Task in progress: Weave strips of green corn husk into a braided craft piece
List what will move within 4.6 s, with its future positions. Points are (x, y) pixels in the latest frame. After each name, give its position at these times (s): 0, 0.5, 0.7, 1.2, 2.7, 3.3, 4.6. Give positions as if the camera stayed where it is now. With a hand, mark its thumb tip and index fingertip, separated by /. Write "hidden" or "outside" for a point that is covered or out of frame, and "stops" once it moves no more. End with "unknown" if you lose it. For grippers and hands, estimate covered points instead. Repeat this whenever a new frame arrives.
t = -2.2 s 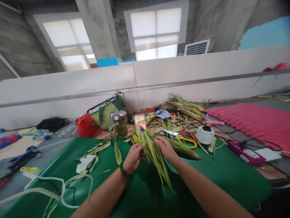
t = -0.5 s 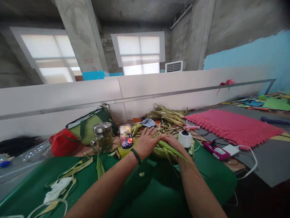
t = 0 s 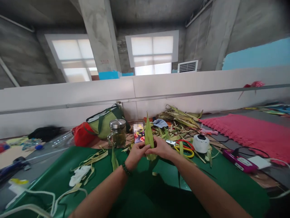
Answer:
green corn husk piece: (149, 139) (140, 149) (138, 148) (149, 136) (140, 147) (139, 147) (139, 151)
left hand: (153, 146)/(151, 150) (139, 153)/(139, 148) (141, 150)/(140, 149) (144, 156)/(140, 148) (143, 159)/(144, 161) (139, 160)/(142, 160) (143, 162)/(145, 151)
right hand: (146, 153)/(147, 143) (141, 153)/(142, 155) (138, 155)/(145, 158) (151, 143)/(155, 148) (145, 159)/(143, 157) (141, 161)/(141, 159) (141, 157)/(146, 155)

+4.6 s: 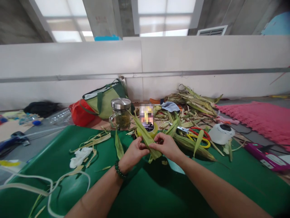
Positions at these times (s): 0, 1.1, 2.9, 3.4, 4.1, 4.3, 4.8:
green corn husk piece: (146, 137) (146, 138) (122, 124) (150, 141) (150, 139) (150, 140) (155, 138)
left hand: (153, 153)/(154, 139) (153, 143)/(152, 143) (128, 130)/(126, 133) (152, 149)/(151, 151) (153, 149)/(152, 151) (155, 146)/(151, 151) (158, 148)/(154, 155)
right hand: (149, 145)/(155, 143) (150, 147)/(155, 149) unknown

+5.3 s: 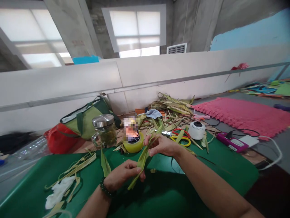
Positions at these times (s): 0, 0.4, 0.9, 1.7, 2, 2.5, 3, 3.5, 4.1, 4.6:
green corn husk piece: (142, 161) (141, 164) (137, 174) (137, 176) (135, 176) (133, 172) (135, 170) (134, 168) (135, 168) (138, 173)
white spool of thread: (197, 130) (197, 130) (197, 130) (197, 130) (197, 130) (197, 130) (197, 130) (196, 130) (181, 154) (170, 145)
left hand: (143, 169)/(144, 180) (142, 171)/(147, 171) (150, 153)/(152, 160) (149, 150)/(147, 158) (150, 152)/(146, 160) (137, 141)/(135, 146) (139, 141)/(134, 149) (140, 143)/(138, 150) (141, 144)/(138, 151) (146, 148)/(149, 149)
right hand: (148, 155)/(147, 146) (142, 149)/(146, 147) (144, 151)/(148, 149) (145, 150)/(147, 148) (145, 152)/(145, 148) (198, 122)/(197, 121) (204, 129)/(201, 127) (195, 129)/(191, 120) (179, 156)/(173, 147) (174, 150)/(163, 135)

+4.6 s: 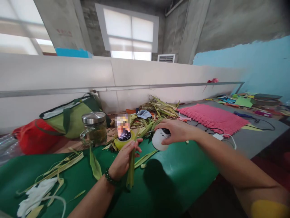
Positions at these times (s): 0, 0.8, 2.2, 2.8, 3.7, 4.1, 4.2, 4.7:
green corn husk piece: (131, 165) (134, 158) (113, 173) (122, 175) (124, 173) (124, 172) (122, 175) (128, 163)
white spool of thread: (160, 139) (151, 160) (179, 143) stops
left hand: (139, 141)/(141, 144) (145, 151)/(142, 156) (130, 139)/(128, 145) (138, 141)/(136, 149) (137, 144)/(135, 151) (138, 142)/(136, 150) (137, 145)/(135, 152) (134, 136)/(132, 142)
right hand: (163, 143)/(155, 131) (158, 163)/(142, 135) (137, 137)/(140, 140) (137, 147)/(136, 149) (139, 148)/(139, 151) (138, 144)/(139, 148) (138, 146)/(139, 149) (153, 134)/(155, 138)

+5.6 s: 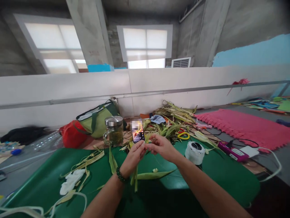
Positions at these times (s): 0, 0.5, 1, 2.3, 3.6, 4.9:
green corn husk piece: (135, 173) (134, 175) (139, 178) (107, 172) (130, 179) (138, 168)
left hand: (149, 142)/(145, 151) (150, 144)/(148, 153) (152, 148)/(151, 157) (140, 164)/(139, 169) (150, 151)/(152, 159) (146, 145)/(145, 153)
right hand: (146, 146)/(147, 143) (148, 149)/(149, 149) (147, 143)/(150, 147) (169, 124)/(173, 127) (149, 141)/(150, 145) (151, 147)/(153, 152)

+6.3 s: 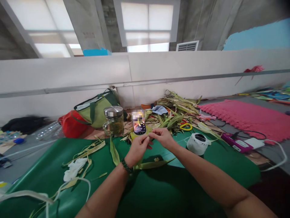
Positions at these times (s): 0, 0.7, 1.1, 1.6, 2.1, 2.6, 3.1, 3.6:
green corn husk piece: (140, 159) (154, 165) (157, 163) (156, 163) (157, 165) (153, 168) (155, 170) (158, 184)
left hand: (152, 138)/(153, 142) (158, 143)/(153, 143) (155, 142)/(148, 137) (155, 141)/(146, 139) (155, 143)/(150, 142) (151, 141)/(153, 142) (154, 140)/(151, 143) (153, 155)/(155, 156)
right hand: (148, 134)/(150, 139) (151, 136)/(154, 139) (150, 136)/(153, 140) (151, 140)/(153, 142) (152, 141)/(155, 143) (150, 135)/(154, 144) (155, 143)/(155, 142) (151, 143)/(148, 145)

